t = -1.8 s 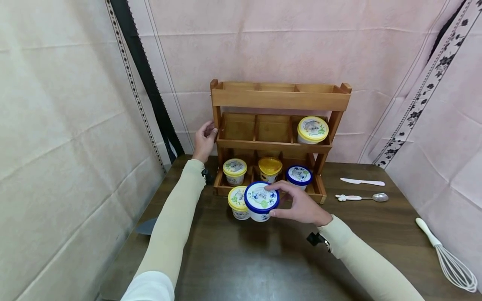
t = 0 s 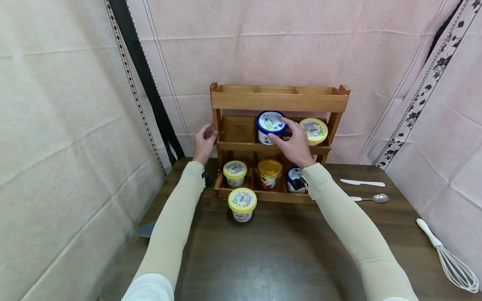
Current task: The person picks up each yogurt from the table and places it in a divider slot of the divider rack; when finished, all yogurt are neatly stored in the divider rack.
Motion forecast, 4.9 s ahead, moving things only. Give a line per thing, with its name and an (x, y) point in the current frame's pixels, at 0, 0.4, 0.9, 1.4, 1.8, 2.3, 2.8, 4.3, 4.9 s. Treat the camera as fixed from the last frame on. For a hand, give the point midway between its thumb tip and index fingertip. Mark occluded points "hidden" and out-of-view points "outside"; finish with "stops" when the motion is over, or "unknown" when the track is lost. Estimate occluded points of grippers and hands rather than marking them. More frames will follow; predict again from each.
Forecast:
yogurt cup with yellow lid: (242, 205) (242, 205) (242, 205) (242, 205) (242, 205) (242, 205) (242, 205) (240, 198) (237, 178)
right hand: (273, 126) (273, 127) (273, 133) (274, 135) (274, 143) (266, 165) (251, 187) (242, 199) (239, 180)

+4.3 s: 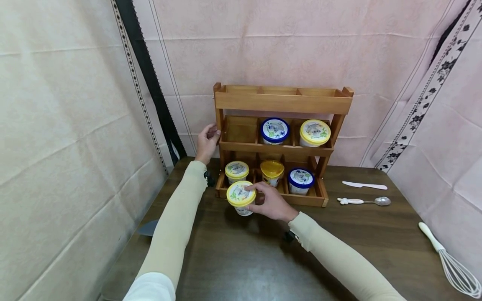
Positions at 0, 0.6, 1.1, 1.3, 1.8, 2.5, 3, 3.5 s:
yogurt cup with yellow lid: (242, 198) (240, 178) (236, 158) (236, 151) (237, 133) (237, 126) stops
right hand: (244, 199) (242, 180) (238, 159) (238, 152) (239, 134) (236, 126) (236, 132) (235, 134)

